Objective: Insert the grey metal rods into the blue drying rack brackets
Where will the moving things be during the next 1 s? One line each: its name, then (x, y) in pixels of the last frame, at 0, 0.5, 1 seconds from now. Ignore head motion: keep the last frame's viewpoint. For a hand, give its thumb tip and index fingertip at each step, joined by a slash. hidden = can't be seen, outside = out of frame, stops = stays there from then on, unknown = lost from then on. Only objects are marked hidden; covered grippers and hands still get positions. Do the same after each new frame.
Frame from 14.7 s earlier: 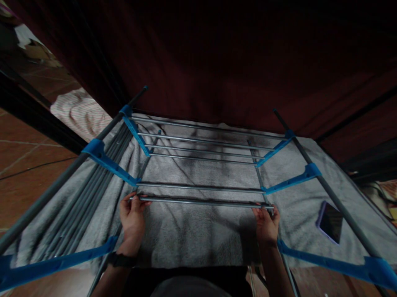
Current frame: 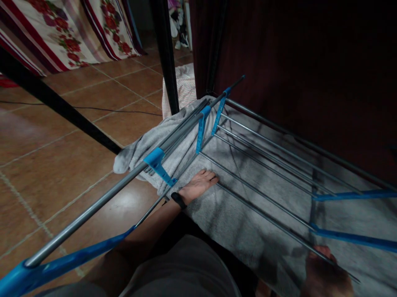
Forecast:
grey metal rod: (267, 219) (269, 220) (256, 209)
left hand: (211, 182)/(217, 182) (210, 182)/(218, 181) (207, 172)/(204, 170)

